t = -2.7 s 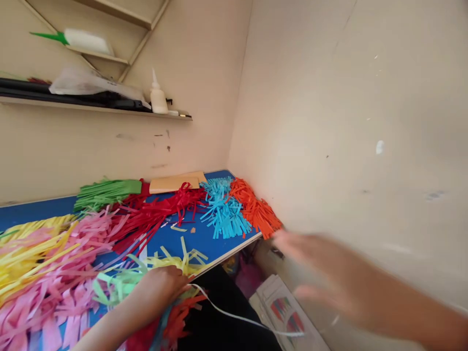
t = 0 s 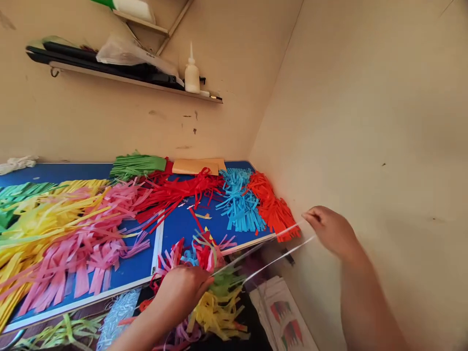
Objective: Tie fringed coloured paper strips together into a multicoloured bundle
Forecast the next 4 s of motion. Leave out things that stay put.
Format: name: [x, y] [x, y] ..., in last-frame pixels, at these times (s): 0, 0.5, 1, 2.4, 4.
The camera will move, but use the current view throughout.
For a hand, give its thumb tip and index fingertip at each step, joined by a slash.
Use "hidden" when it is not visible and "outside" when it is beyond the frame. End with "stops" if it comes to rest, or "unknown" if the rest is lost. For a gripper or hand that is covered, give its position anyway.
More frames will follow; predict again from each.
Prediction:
multicoloured fringed paper bundle: [201, 291] [208, 288] [228, 260] [208, 255] hidden
white string: [274, 255] hidden hidden [234, 273] hidden
left hand: [209, 276]/[201, 289] [208, 282]/[212, 272] unknown
right hand: [298, 217]/[301, 225] [224, 279]/[222, 277] [260, 244]/[251, 242] [227, 244]/[222, 247] [216, 284]/[212, 244]

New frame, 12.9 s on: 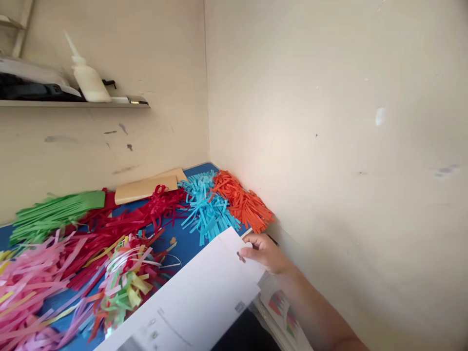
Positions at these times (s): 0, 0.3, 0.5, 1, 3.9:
white printed packaging card: [192, 302] [193, 314] [202, 308] [163, 315] [240, 274]
right hand: [239, 255]/[242, 259] [218, 263]/[225, 265] [204, 256]/[213, 262] [172, 265]/[169, 265] [220, 313]/[226, 274]

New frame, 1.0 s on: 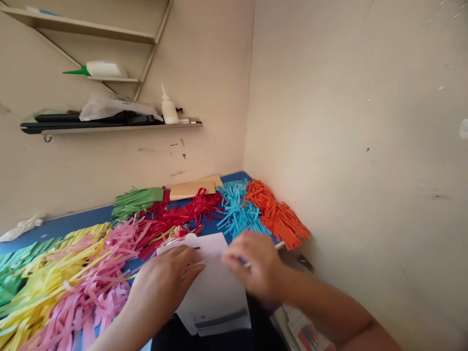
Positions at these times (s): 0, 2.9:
white printed packaging card: [208, 288] [271, 277]
right hand: [219, 248]/[215, 248] [252, 304]/[258, 272]

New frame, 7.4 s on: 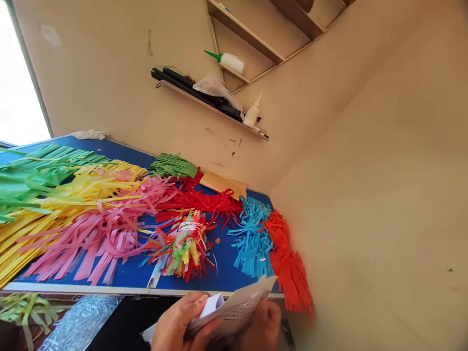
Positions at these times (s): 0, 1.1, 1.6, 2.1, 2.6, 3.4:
white printed packaging card: [230, 310] outside [292, 317] [247, 276] [244, 244] [243, 243]
right hand: [263, 304]/[259, 310] outside outside [269, 334]/[278, 328] [265, 318]/[276, 307] [264, 318]/[277, 314]

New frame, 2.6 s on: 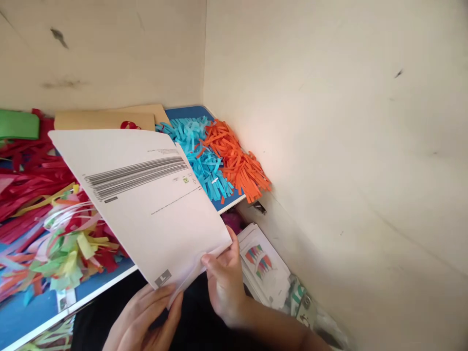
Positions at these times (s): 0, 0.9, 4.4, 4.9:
tan paper sheet: [105, 121] [105, 121] hidden [159, 253]

